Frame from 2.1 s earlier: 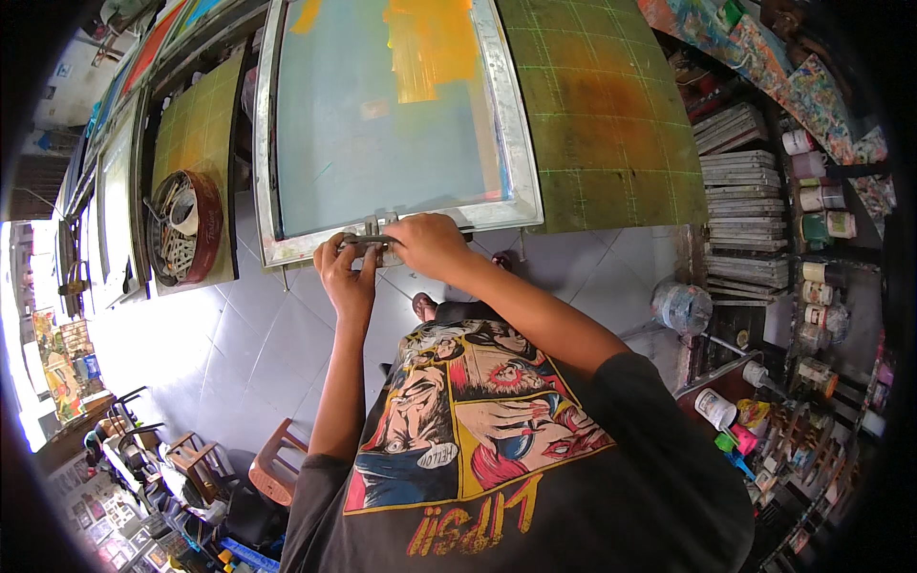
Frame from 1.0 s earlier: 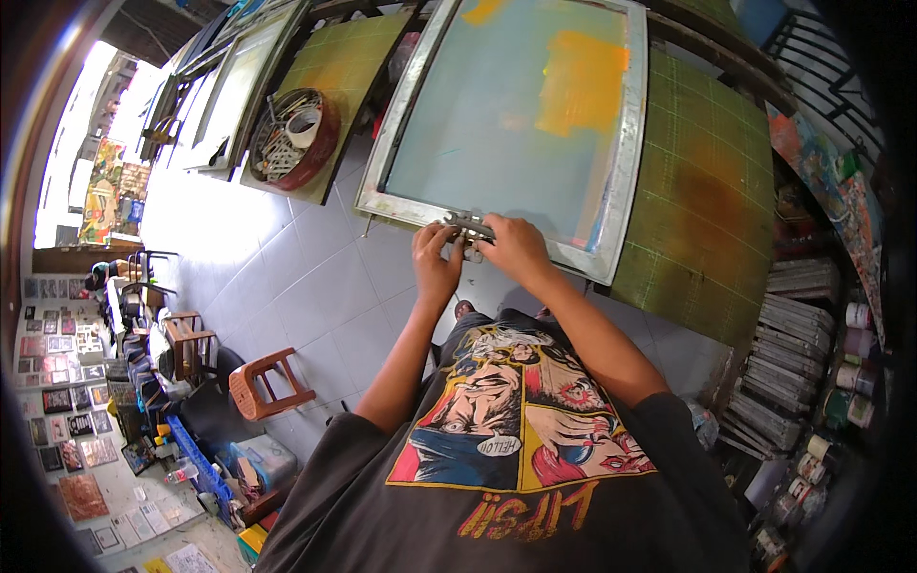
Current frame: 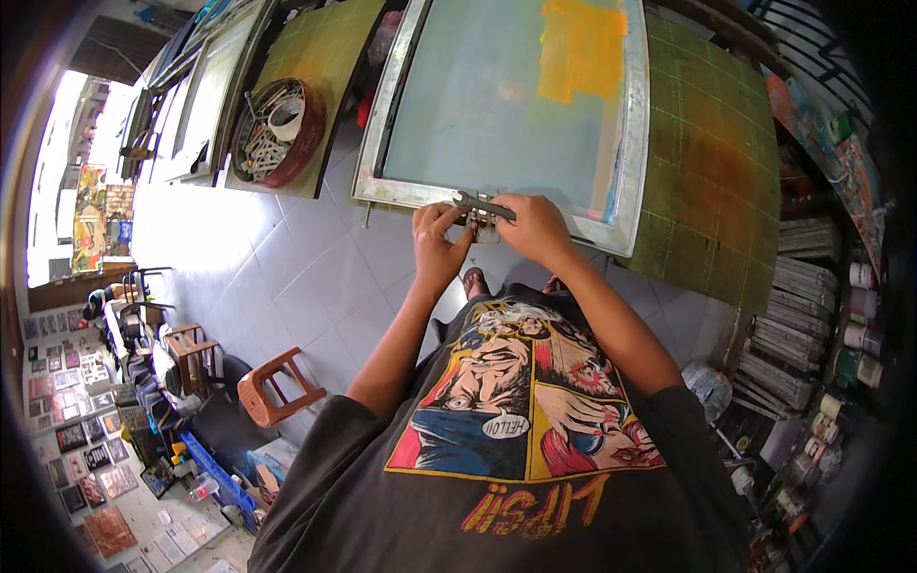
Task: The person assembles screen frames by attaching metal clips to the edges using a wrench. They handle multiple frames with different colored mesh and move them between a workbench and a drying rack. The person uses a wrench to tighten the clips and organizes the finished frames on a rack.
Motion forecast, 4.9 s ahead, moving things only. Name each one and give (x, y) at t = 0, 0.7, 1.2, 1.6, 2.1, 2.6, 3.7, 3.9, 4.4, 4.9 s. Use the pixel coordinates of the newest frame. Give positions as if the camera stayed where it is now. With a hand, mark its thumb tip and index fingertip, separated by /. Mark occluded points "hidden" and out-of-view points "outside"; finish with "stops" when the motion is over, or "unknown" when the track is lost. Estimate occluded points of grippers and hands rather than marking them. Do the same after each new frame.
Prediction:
dark metal wrench: (487, 206) (495, 210) (536, 200) (567, 216) (495, 222) (511, 224) (624, 281) (633, 276) (652, 278) (645, 272)
slotted metal clip: (484, 219) (480, 218) (482, 216) (480, 222) (482, 222) (488, 224) (610, 254) stops
left hand: (468, 227)/(461, 213) (473, 225)/(466, 215) (494, 251)/(471, 189) (477, 252)/(481, 195) (480, 252)/(479, 191) (491, 254)/(488, 192) (596, 277)/(604, 221) (602, 273)/(608, 217) (597, 279)/(608, 222) (597, 279)/(603, 222)
right hand: (498, 223)/(500, 211) (502, 224)/(504, 211) (536, 215)/(541, 201) (570, 226)/(575, 217) (516, 242)/(516, 230) (525, 240)/(528, 230) (604, 281)/(611, 289) (612, 277)/(617, 284) (628, 278)/(633, 286) (624, 275)/(632, 279)

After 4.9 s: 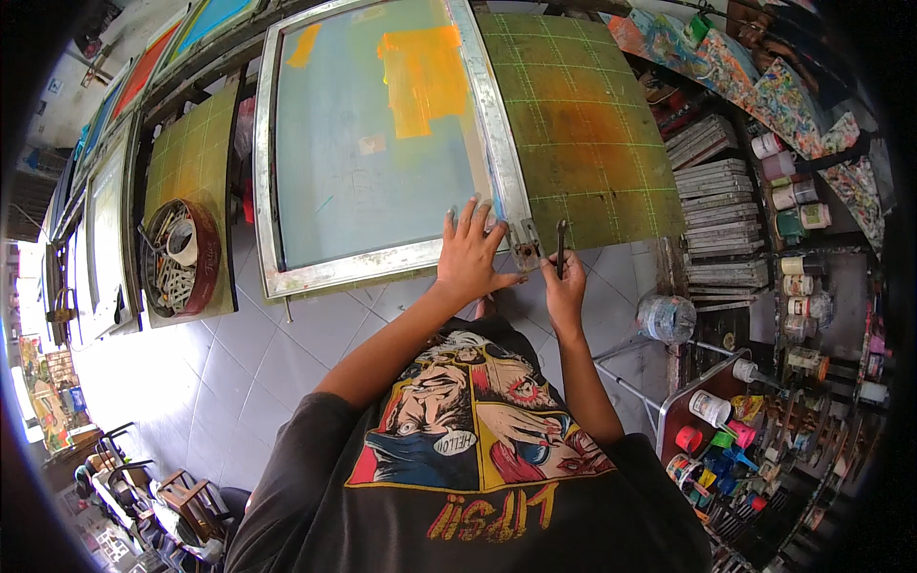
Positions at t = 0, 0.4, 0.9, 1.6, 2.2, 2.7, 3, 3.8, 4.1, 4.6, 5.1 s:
dark metal wrench: (560, 249) (555, 244) (540, 248) (557, 226) (500, 239) (428, 239) (431, 253) (325, 296) (522, 279) (534, 284) (534, 285)
slotted metal clip: (526, 246) (526, 246) (517, 250) (536, 239) (460, 266) (165, 319) (150, 317) hidden hidden hidden hidden
left hand: (519, 278)/(503, 225) (519, 281)/(498, 225) (512, 285)/(493, 230) (515, 270)/(495, 224) (462, 252)/(468, 243) (163, 310)/(168, 303) (160, 308)/(152, 310) (301, 311)/(301, 310) (293, 314)/(300, 319) (282, 316)/(288, 324) (282, 315)/(293, 321)
right hand: (543, 261)/(551, 261) (542, 259)/(547, 256) (535, 264)/(533, 252) (555, 243)/(551, 238) (501, 254)/(495, 244) (432, 256)/(429, 251) (433, 271)/(429, 266) (339, 301)/(337, 290) (503, 284)/(510, 284) (510, 285)/(515, 290) (514, 289)/(521, 293)

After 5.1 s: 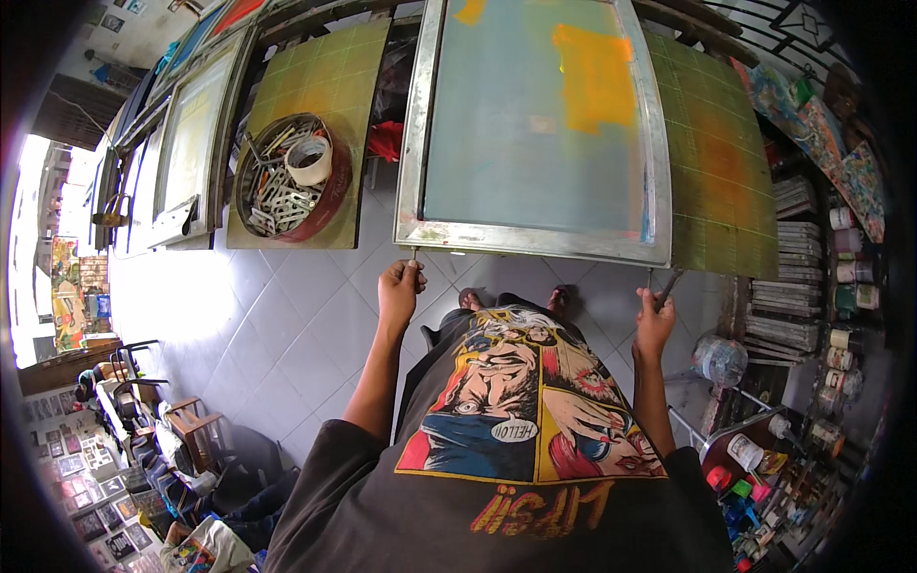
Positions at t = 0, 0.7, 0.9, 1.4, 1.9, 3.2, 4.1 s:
dark metal wrench: (666, 291) (662, 291) (664, 293) (662, 292) (659, 315) (657, 303) (643, 302)
aluminium screen frame with yellow-patched grey mesh: (533, 117) (533, 119) (537, 106) (543, 106) (548, 133) (559, 131) hidden
left hand: (412, 261)/(421, 270) (415, 269)/(427, 278) (415, 269)/(427, 277) (408, 262)/(410, 264) (399, 225)/(377, 206) (409, 224)/(383, 205) unknown
right hand: (649, 290)/(652, 296) (657, 299)/(646, 299) (655, 296)/(646, 298) (654, 297)/(643, 298) (670, 326)/(667, 322) (659, 307)/(653, 302) (646, 305)/(639, 302)

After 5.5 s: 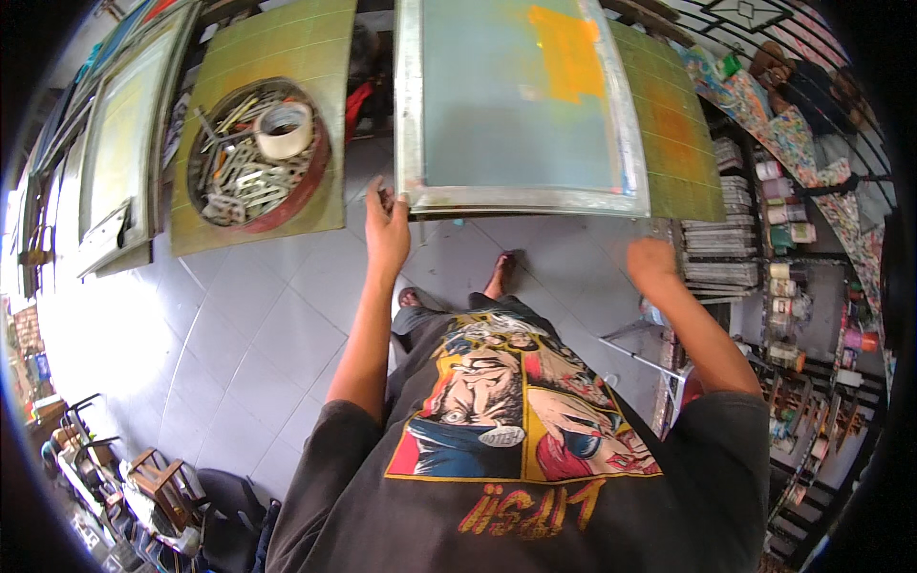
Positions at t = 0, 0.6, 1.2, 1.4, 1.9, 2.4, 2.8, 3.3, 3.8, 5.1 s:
dark metal wrench: hidden (469, 258) (451, 243) (445, 244) (376, 274) (207, 172) hidden hidden hidden hidden
aluminium screen frame with yellow-patched grey mesh: (516, 93) (513, 79) (513, 79) (513, 79) (513, 79) (513, 79) (513, 79) (519, 77) (529, 73) (688, 106)
left hand: (402, 200)/(383, 182) (418, 240)/(425, 241) (418, 238)/(425, 239) (420, 238)/(424, 240) (366, 254)/(387, 255) (210, 166)/(195, 169) (277, 159)/(247, 151) (405, 169)/(373, 182) (391, 172)/(359, 181) (611, 183)/(591, 180)
right hand: (636, 258)/(637, 262) (495, 264)/(485, 257) (469, 244)/(461, 239) (472, 247)/(466, 240) (410, 299)/(393, 266) (634, 231)/(639, 213) (647, 207)/(650, 195) (627, 178)/(629, 170) (629, 166)/(619, 168) (726, 189)/(716, 193)

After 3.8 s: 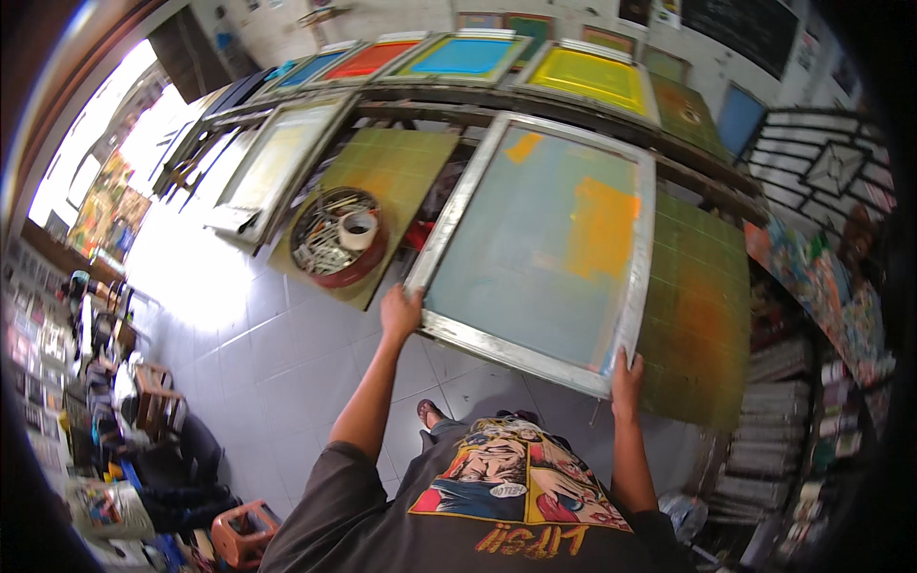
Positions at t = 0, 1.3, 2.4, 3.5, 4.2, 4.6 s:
aluminium screen frame with yellow-patched grey mesh: (545, 244) (715, 292) (713, 296) (660, 316) hidden hidden
left hand: (418, 290)/(399, 286) (603, 362)/(586, 354) (609, 372)/(587, 360) (343, 473)/(343, 471) (283, 489)/(291, 492) (240, 444)/(245, 453)
right hand: (623, 349)/(622, 350) (754, 392)/(745, 395) (755, 390)/(746, 388) (407, 436)/(406, 427) (235, 347)/(241, 343) (233, 357)/(240, 351)

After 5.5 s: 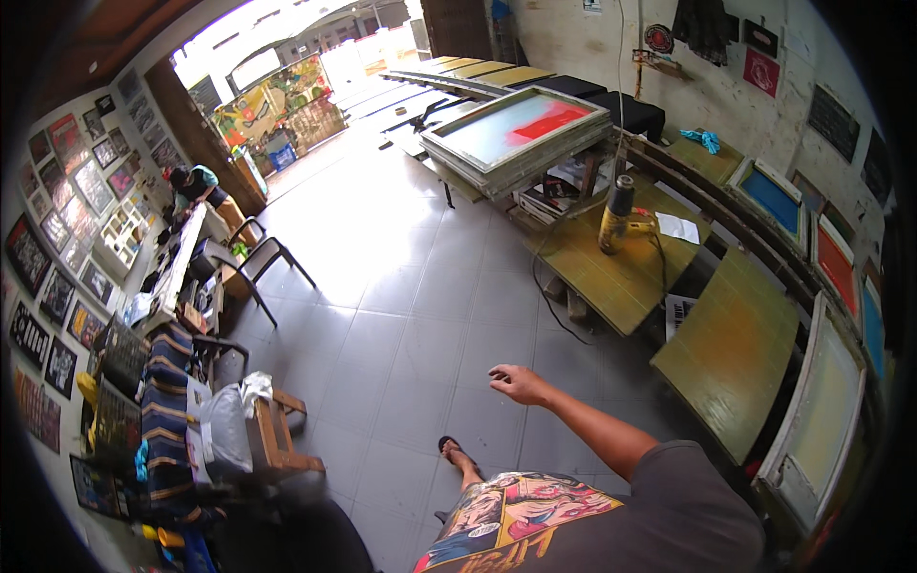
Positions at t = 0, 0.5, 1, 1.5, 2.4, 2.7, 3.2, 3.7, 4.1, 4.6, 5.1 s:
stack of screen frames with red-patched blue mesh: (513, 130) (513, 130) (513, 130) (512, 139) (514, 142) (512, 143) (511, 148) (487, 135) (458, 116) (496, 157) (539, 535)
left hand: (439, 527)/(440, 533) (329, 336)/(326, 344) (386, 156)/(389, 161) (451, 129)/(456, 140) (451, 129)/(455, 136) (450, 125)/(455, 132) (453, 125)/(460, 134) (418, 147)/(427, 153) (388, 159)/(404, 164) (411, 169)/(431, 178) (532, 336)/(560, 351)
right hand: (495, 388)/(494, 379) (487, 307)/(489, 307) (531, 175)/(546, 189) (540, 160)/(548, 178) (532, 158)/(553, 180) (530, 156)/(554, 179) (526, 157)/(542, 175) (481, 134)/(504, 133) (425, 133)/(458, 116) (317, 273)/(349, 302) (312, 551)/outside

